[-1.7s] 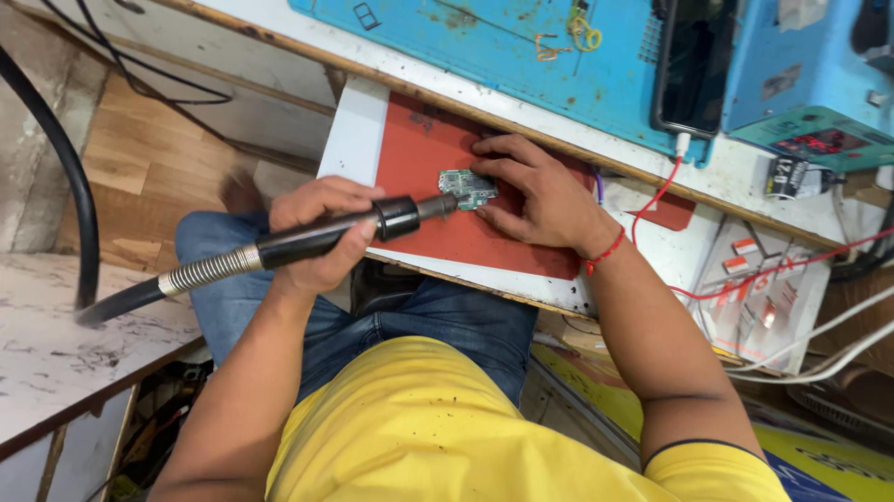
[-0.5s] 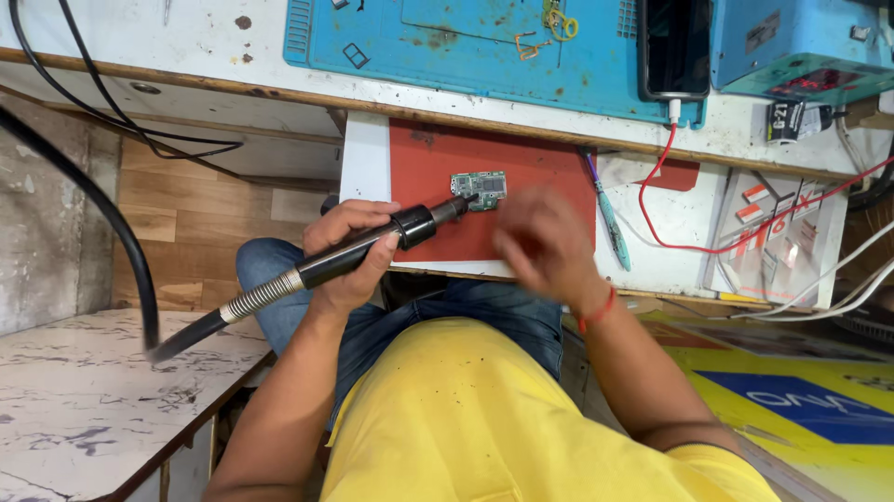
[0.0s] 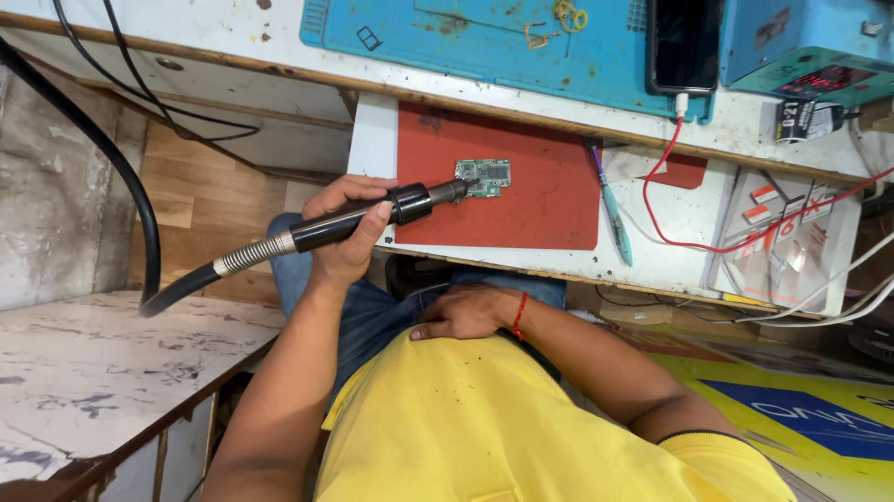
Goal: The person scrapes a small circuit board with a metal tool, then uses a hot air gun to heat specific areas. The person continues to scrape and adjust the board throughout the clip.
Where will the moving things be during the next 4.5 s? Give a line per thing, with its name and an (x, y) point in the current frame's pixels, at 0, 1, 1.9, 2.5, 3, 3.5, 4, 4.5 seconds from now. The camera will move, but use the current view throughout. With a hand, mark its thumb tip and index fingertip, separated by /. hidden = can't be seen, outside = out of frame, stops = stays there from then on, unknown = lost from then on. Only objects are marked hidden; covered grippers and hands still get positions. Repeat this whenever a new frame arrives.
black hot air gun handpiece: (363, 220) (376, 217) (375, 223) (374, 223) (355, 202) (353, 219) (362, 243) (361, 249)
small green circuit board: (483, 177) (478, 170) (472, 183) (469, 187) (464, 164) (471, 180) (479, 206) (475, 196)
left hand: (387, 206)/(381, 197) (402, 215)/(391, 197) (406, 213)/(394, 196) (410, 216)/(398, 198) (382, 192)/(372, 175) (374, 205)/(368, 191) (386, 232)/(385, 225) (379, 224)/(374, 214)
right hand: (418, 339)/(430, 334) (500, 188)/(496, 153) (499, 190)/(491, 158) (496, 189)/(490, 158) (494, 179)/(492, 146) (497, 193)/(499, 164) (501, 212)/(497, 181) (499, 198)/(495, 169)

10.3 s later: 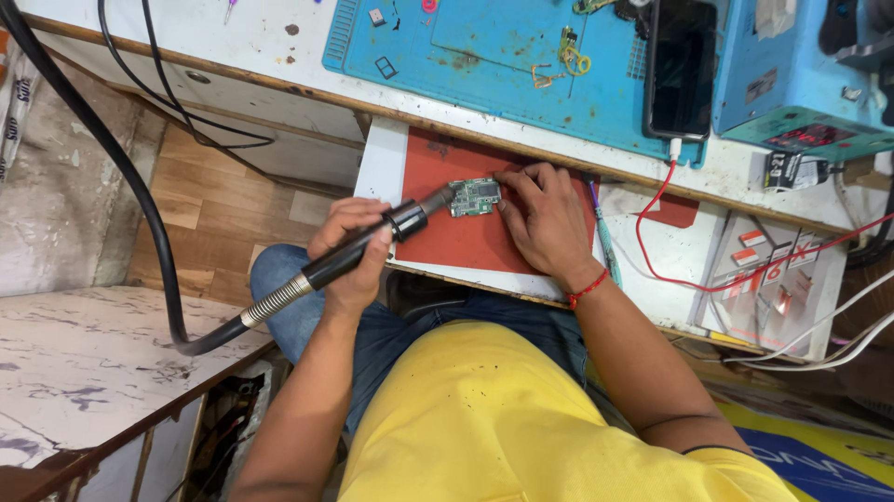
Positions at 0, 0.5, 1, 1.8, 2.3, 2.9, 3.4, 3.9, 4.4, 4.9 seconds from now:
black hot air gun handpiece: (366, 245) (380, 254) (379, 250) (373, 254) (362, 247) (363, 250) (369, 261) (393, 268) (329, 140) outside
teal and purple toothbrush: (602, 229) (602, 229) (602, 229) (602, 229) (602, 229) (602, 229) (602, 229) (602, 229) (608, 237) (614, 243)
left hand: (389, 233)/(379, 223) (401, 239)/(390, 225) (409, 237)/(396, 223) (399, 240)/(387, 228) (391, 241)/(381, 229) (393, 237)/(377, 227) (398, 246)/(384, 233) (431, 262)/(419, 243) (258, 184)/(271, 158) (164, 0)/outside
right hand: (500, 204)/(496, 174) (499, 213)/(492, 182) (496, 215)/(491, 182) (499, 223)/(499, 177) (497, 215)/(502, 172) (497, 215)/(503, 173) (497, 216)/(502, 173) (459, 270)/(456, 217) (556, 240)/(578, 203) (606, 253)/(616, 233)

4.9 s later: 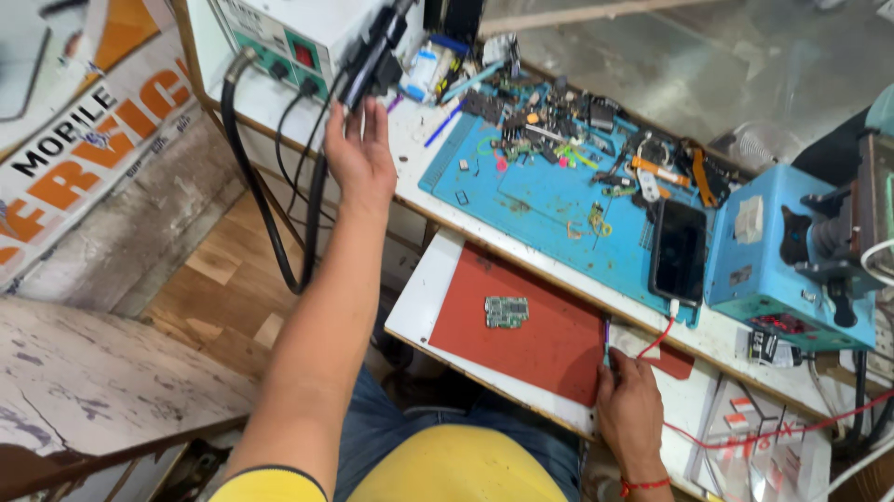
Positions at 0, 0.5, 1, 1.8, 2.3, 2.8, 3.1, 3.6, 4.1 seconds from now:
black hot air gun handpiece: (370, 59) (322, 105) hidden hidden hidden hidden hidden hidden hidden
small green circuit board: (507, 311) (501, 293) (506, 297) (500, 303) (503, 301) (504, 301) (503, 301) stops
teal and purple toothbrush: (608, 356) (573, 323) (510, 308) (522, 303) (511, 302) (500, 309) (523, 299) (506, 307) (509, 320)
left hand: (330, 107)/(348, 101) (499, 318)/(490, 279) (499, 316)/(488, 286) (495, 322)/(485, 293) (496, 316)/(486, 290) stops
right hand: (600, 364)/(610, 349) (583, 344)/(576, 333) (528, 339)/(519, 308) (535, 354)/(517, 310) (530, 338)/(515, 303) (536, 342)/(514, 302) (541, 338)/(525, 298) (535, 348)/(512, 305) (539, 345)/(518, 305)

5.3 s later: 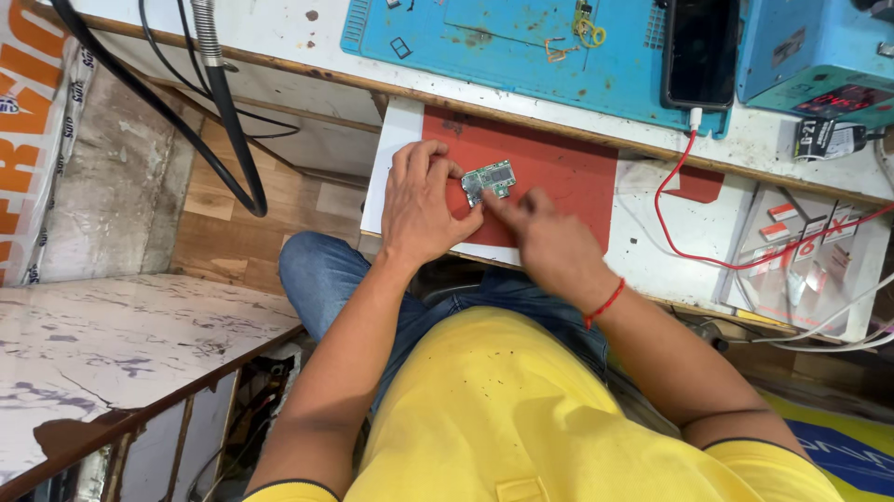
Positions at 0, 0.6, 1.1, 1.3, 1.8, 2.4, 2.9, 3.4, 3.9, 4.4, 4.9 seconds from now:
small green circuit board: (487, 183) (486, 181) (488, 177) (487, 177) (482, 180) (479, 173) (485, 178) (487, 189) (488, 201) (489, 189) (487, 188)
teal and purple toothbrush: (483, 195) (482, 197) (487, 193) (482, 192) (500, 169) (493, 155) (483, 195) (482, 202) (484, 213) (504, 193) (517, 173)

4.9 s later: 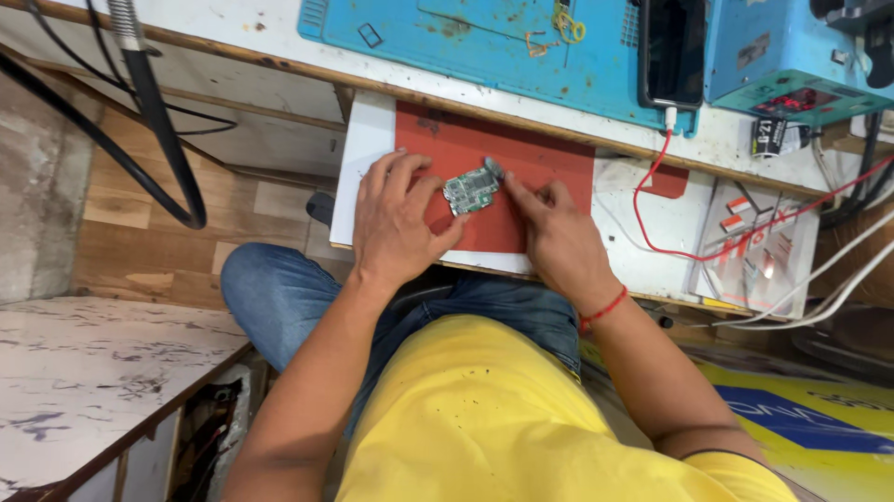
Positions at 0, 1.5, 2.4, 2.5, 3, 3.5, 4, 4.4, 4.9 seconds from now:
teal and purple toothbrush: (500, 174) (461, 204) (481, 180) (475, 199) (496, 169) (496, 169) (486, 177) (492, 165) (479, 197)
left hand: (458, 222)/(438, 188) (453, 214)/(431, 171) (464, 214)/(438, 184) (462, 214)/(437, 185) (463, 217)/(440, 185) (462, 216)/(448, 179) stops
right hand: (528, 233)/(499, 187) (511, 232)/(475, 193) (515, 225)/(484, 187) (516, 224)/(481, 185) (529, 218)/(497, 178) (529, 227)/(495, 187) stops

